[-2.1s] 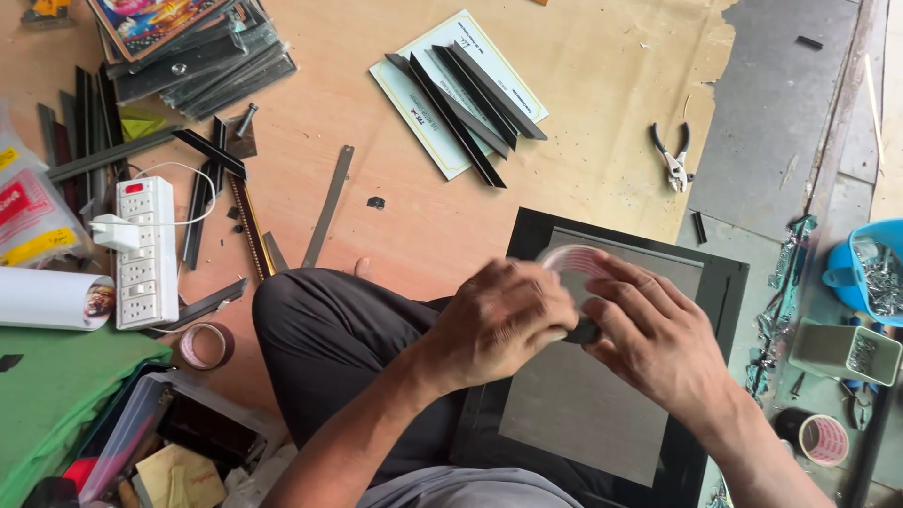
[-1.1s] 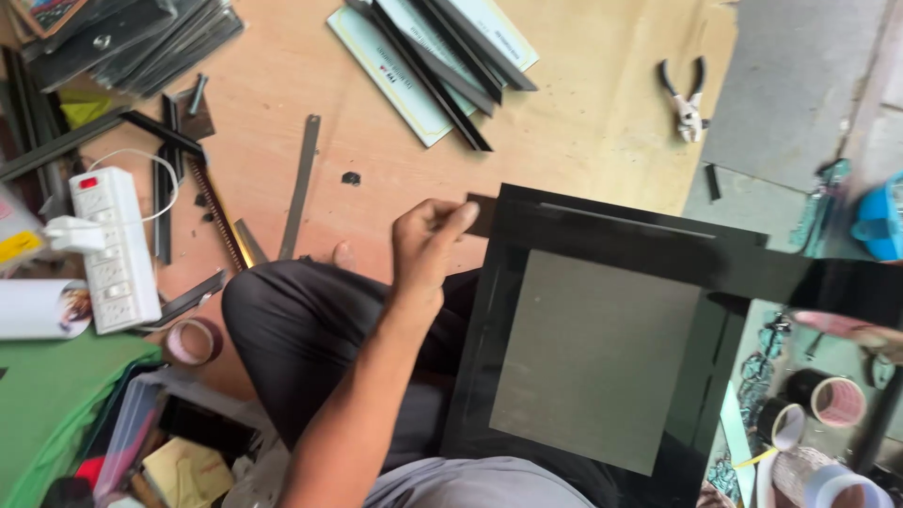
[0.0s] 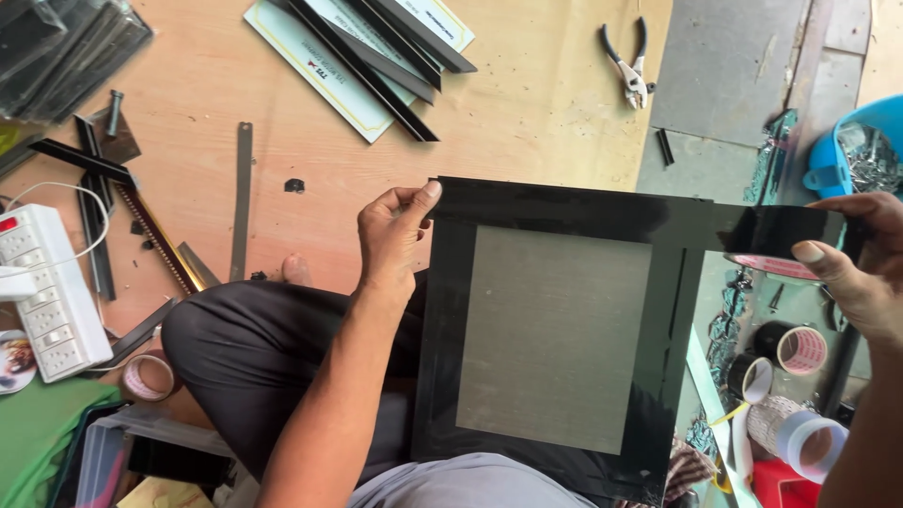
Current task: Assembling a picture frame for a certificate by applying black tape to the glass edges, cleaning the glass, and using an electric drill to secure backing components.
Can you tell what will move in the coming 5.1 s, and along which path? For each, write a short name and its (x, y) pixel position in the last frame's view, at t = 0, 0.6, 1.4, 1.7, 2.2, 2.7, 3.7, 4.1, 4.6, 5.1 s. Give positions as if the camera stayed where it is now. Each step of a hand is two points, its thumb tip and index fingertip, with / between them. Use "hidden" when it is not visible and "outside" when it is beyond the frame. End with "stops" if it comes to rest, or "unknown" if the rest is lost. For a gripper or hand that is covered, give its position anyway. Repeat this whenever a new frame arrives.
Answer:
black tape roll: (780, 243) (777, 241) (804, 252) (772, 257) (770, 250) (753, 250) (721, 230) (708, 221) stops
left hand: (436, 187)/(431, 203) (447, 198)/(437, 198) (433, 192)/(429, 197) (442, 185)/(438, 197) (436, 185)/(434, 200) (439, 185)/(438, 199) (446, 184)/(446, 197) (443, 186)/(447, 195) (435, 188)/(443, 197) (433, 191)/(445, 179)
right hand: (791, 248)/(819, 221) (786, 247)/(809, 224) (812, 251)/(825, 249) (802, 250)/(819, 256) (797, 238)/(810, 242) (786, 235)/(785, 246) (561, 281)/(649, 207) (432, 276)/(484, 181) (421, 309)/(435, 223) (418, 379)/(423, 299)

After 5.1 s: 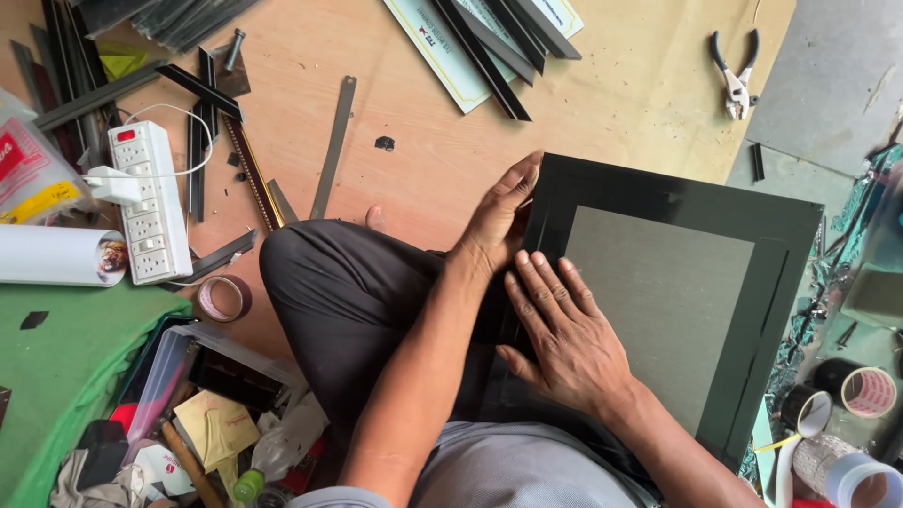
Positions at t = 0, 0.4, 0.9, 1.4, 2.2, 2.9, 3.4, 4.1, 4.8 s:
black certificate frame: (646, 322) (637, 325) (642, 327) (616, 325) (591, 315) (612, 321) (592, 308) (580, 320) (592, 315)
left hand: (534, 171)/(544, 162) (531, 160)/(558, 151) (577, 182)/(569, 163) (548, 151)/(552, 153) (535, 142)/(540, 150) (834, 262)/(852, 190) (826, 213)/(813, 204) (828, 203)/(801, 201) (886, 153)/(815, 163)
right hand: (499, 346)/(516, 270) (520, 182)/(551, 120) (798, 157)/(862, 130) (781, 238)/(845, 217) (773, 289)/(793, 254) (687, 367)/(697, 370) (653, 362)/(660, 349) (649, 294)/(662, 263) (788, 322)/(795, 322)

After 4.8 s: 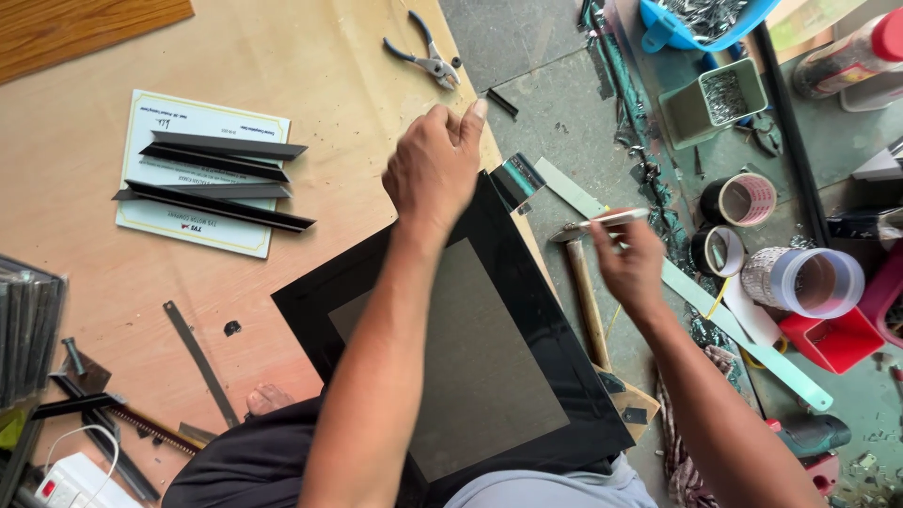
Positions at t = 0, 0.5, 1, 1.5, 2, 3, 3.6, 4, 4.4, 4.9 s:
black tape roll: (515, 181) (531, 186) (554, 174) (570, 163) (565, 163) (604, 211) (594, 239) stops
black certificate frame: (451, 353) (471, 355) (471, 355) (471, 355) (471, 355) (474, 339) (422, 349) (242, 436) (252, 365) (420, 308)
white utility knife: (610, 220) (702, 223) (634, 229) (608, 231) (607, 245) (612, 220) (609, 246) stops
left hand: (477, 104)/(457, 138) (534, 136)/(520, 166) (542, 159)/(535, 173) (547, 154)/(545, 161) (544, 152)/(542, 158) (504, 182)/(469, 125) (183, 156)/(178, 121) outside outside (264, 429)/(258, 377)
right hand: (591, 229)/(596, 225) (684, 219)/(675, 215) (612, 236)/(599, 211) (578, 237)/(571, 204) (578, 247)/(564, 219) (597, 247)/(610, 218) (563, 298)/(552, 270) (429, 374)/(417, 338) (462, 316)/(446, 309) (542, 222)/(533, 227)

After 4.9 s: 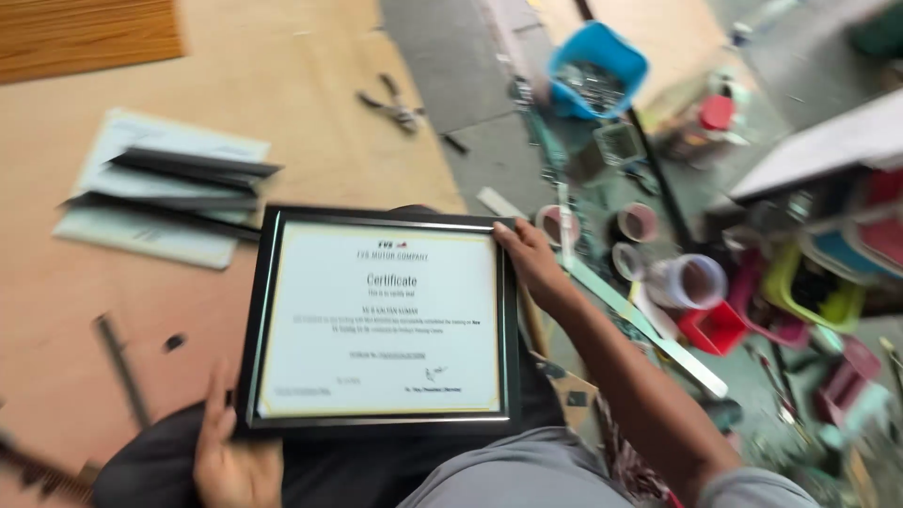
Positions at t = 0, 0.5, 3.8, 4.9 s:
black certificate frame: (384, 322) (405, 368) (377, 366) (372, 351)
left hand: (229, 409)/(225, 363) (301, 413)/(305, 391) (444, 292)/(400, 220) (442, 286)/(395, 217)
right hand: (497, 225)/(489, 233) (587, 246)/(570, 254) (689, 260)/(688, 260) (552, 242)/(604, 200)

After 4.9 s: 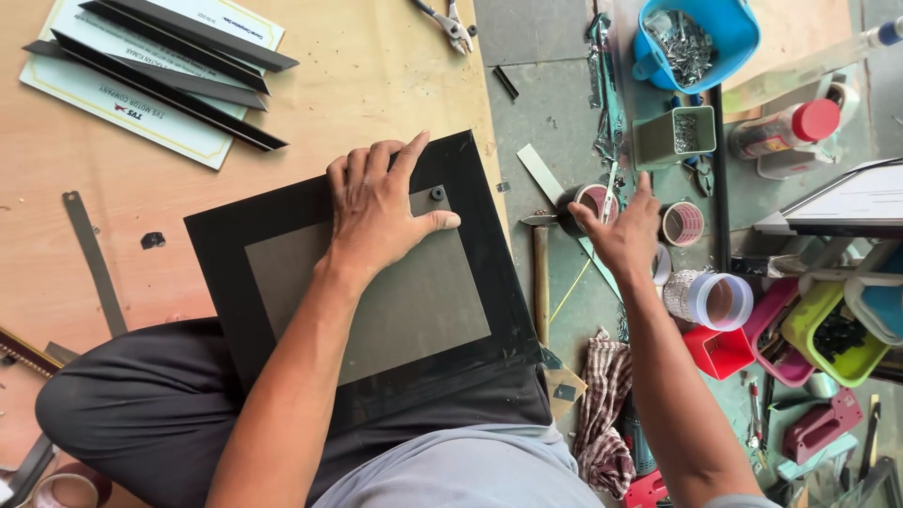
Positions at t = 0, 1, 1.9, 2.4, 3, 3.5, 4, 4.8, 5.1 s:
black certificate frame: (364, 282) (379, 272) (372, 279) (367, 278) (377, 273) stops
clear plastic jar: (708, 299) (693, 283) (677, 87) (611, 66) stops
red plastic container: (720, 351) (720, 351) hidden hidden (729, 328) (757, 307) (623, 185) (598, 199) (598, 199)
left hand: (456, 227)/(422, 134) (456, 224)/(425, 135) (449, 224)/(417, 138) (449, 228)/(414, 139) (455, 224)/(422, 136) (458, 219)/(424, 132) (455, 222)/(419, 135) (446, 208)/(424, 156) (440, 195)/(430, 177)
right hand: (575, 205)/(645, 174) (710, 235)/(767, 222) (666, 101)/(721, 55) (609, 74)/(657, 19) (728, 306)/(781, 313) (727, 303)/(804, 302) (609, 192)/(652, 158) (625, 198)/(629, 194) (620, 184)/(618, 187)

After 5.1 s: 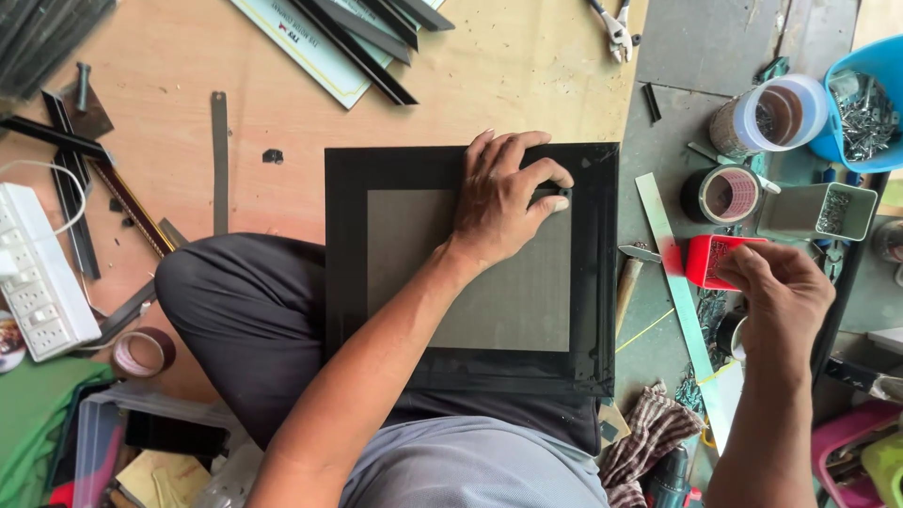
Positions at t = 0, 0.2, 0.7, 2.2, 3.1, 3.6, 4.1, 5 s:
black certificate frame: (470, 268) (466, 269) (470, 264) (470, 261) (474, 265) (475, 269) (469, 266) (479, 252)
checkered cloth: (649, 440) (649, 440) (649, 440) (649, 440) (649, 483) hidden hidden hidden
electric drill: (669, 480) (669, 480) (669, 480) (669, 480) (669, 480) (669, 480) (666, 478) (735, 201)
small black frame hanger: (556, 192) (556, 191) (564, 186) (564, 182) (574, 194) (573, 190) (564, 191) (580, 190)
right hand: (745, 249)/(742, 251) (692, 225)/(686, 218) (583, 185)/(580, 186) (574, 179)/(581, 183) (636, 486)/(632, 477) outside/(733, 486) outside/(701, 474) (783, 250)/(776, 221)

